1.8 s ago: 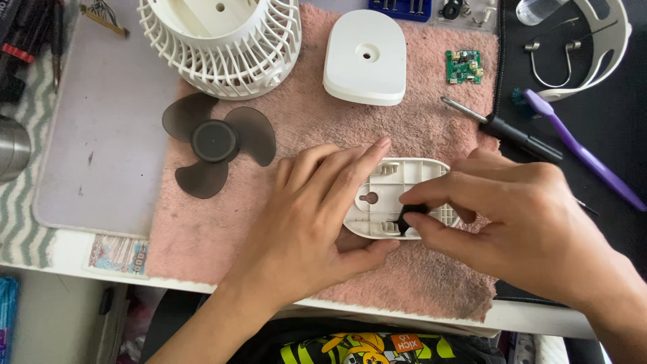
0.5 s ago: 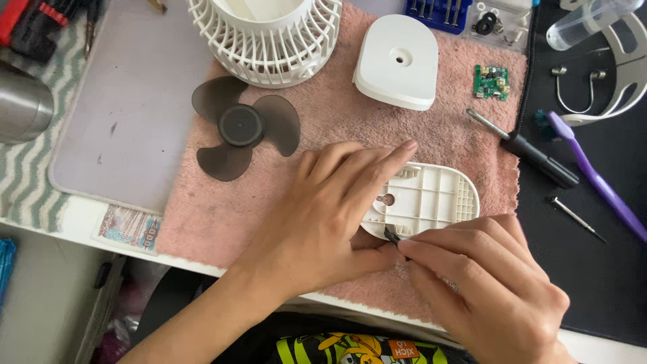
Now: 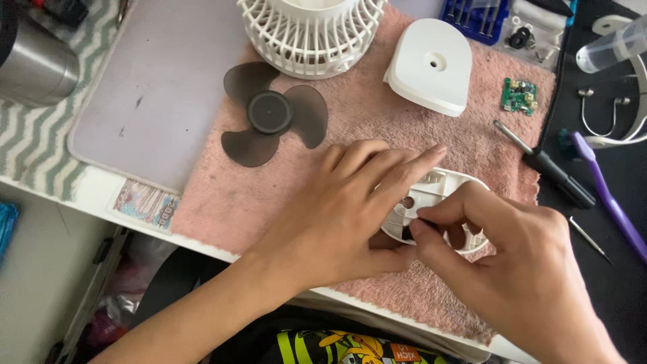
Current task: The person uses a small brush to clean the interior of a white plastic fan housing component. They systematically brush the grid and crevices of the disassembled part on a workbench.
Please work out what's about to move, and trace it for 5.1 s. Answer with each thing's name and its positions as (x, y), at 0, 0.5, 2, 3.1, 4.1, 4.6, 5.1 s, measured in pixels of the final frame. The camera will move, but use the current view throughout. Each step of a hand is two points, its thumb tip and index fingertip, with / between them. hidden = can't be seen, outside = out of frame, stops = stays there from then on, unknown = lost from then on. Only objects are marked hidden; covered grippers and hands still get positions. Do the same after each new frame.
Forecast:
white oval ribbed plastic plate: (435, 202) (428, 201) (473, 212) (467, 211) stops
small black brush: (412, 230) (402, 234) (480, 275) (492, 257) (483, 256) (485, 245) (488, 235)
left hand: (418, 253)/(439, 150) (409, 256)/(433, 145) (471, 277)/(459, 167) (463, 282)/(456, 171) (459, 279)/(450, 170) (459, 286)/(448, 166) (457, 278)/(447, 167)
right hand: (419, 236)/(433, 234) (407, 232)/(433, 257) (481, 296)/(480, 272) (479, 259)/(497, 259) (476, 260)/(491, 263) (488, 273)/(481, 246) (515, 244)/(499, 239)

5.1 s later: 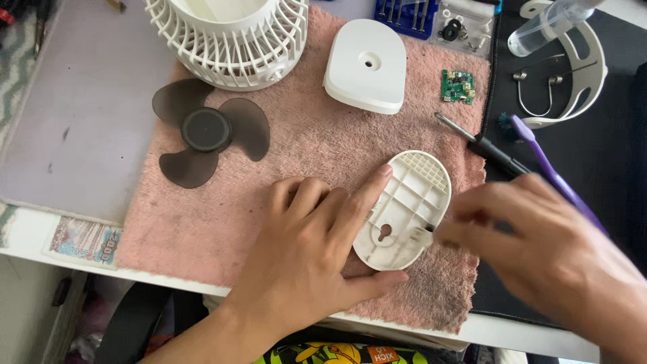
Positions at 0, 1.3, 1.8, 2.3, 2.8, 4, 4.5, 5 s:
white oval ribbed plastic plate: (403, 210) (402, 209) (420, 208) (452, 217) (453, 217) (443, 217) stops
small black brush: (435, 230) (415, 226) (432, 227) (454, 243) (446, 250) (438, 251) (440, 244) (441, 244)
left hand: (407, 278)/(380, 169) (416, 278)/(387, 170) (418, 270)/(401, 191) (411, 252)/(438, 209) (414, 258)/(438, 214) (405, 260)/(430, 217) (405, 264)/(424, 213) (403, 265)/(424, 212)
right hand: (460, 235)/(445, 233) (452, 199)/(413, 217) (425, 237)/(448, 239) (450, 252)/(466, 249) (445, 257)/(462, 268) (431, 256)/(462, 271) (439, 250)/(459, 254) (438, 247)/(461, 260)

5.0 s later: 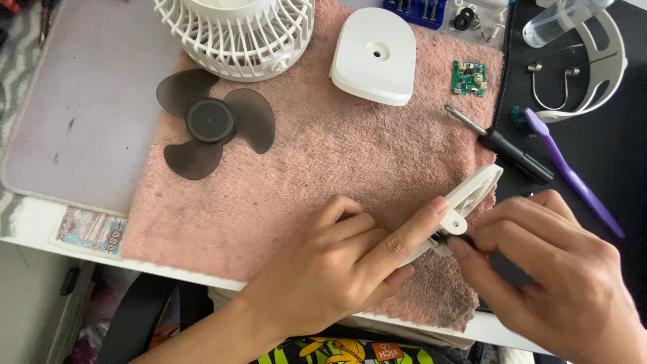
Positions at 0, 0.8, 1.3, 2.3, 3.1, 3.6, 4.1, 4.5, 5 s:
white oval ribbed plastic plate: (455, 211) (455, 211) (455, 212) (460, 203) (471, 198) (468, 198) (476, 199) (460, 205) (408, 200)
small black brush: (456, 239) (458, 245) (465, 235) (555, 237) (514, 239) (510, 237) (511, 239) (500, 254) (478, 228)
left hand: (417, 259)/(441, 205) (417, 258)/(440, 203) (418, 259)/(441, 201) (433, 257)/(417, 181) (463, 255)/(470, 227) (460, 251)/(467, 226) (473, 236)/(445, 137) (447, 191)/(446, 153) (389, 263)/(376, 109)
right hand: (453, 242)/(476, 256) (452, 250)/(479, 263) (459, 244)/(475, 246) (555, 236)/(561, 238) (521, 238)/(521, 240) (518, 236)/(515, 239) (521, 239)/(520, 243) (518, 259)/(495, 253) (482, 235)/(492, 232)

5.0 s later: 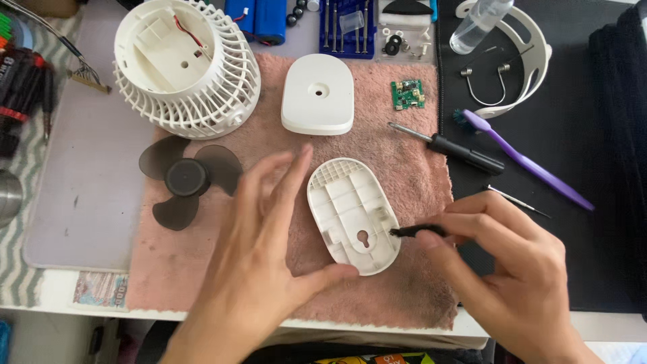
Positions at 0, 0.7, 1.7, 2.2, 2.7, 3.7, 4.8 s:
white oval ribbed plastic plate: (354, 216) (347, 209) (377, 202) (380, 205) (380, 203) (382, 215) (384, 196)
small black brush: (420, 231) (370, 215) (408, 204) (416, 213) (414, 221) (397, 240) (393, 222)
left hand: (355, 275)/(304, 147) (365, 276)/(317, 152) (403, 270)/(336, 174) (402, 272)/(332, 177) (397, 273)/(331, 172) (391, 278)/(341, 192) (394, 260)/(343, 174)
right hand: (424, 236)/(432, 232) (368, 215)/(388, 227) (407, 201)/(424, 213) (415, 205)/(432, 219) (410, 215)/(429, 228) (396, 242)/(428, 268) (394, 230)/(407, 230)

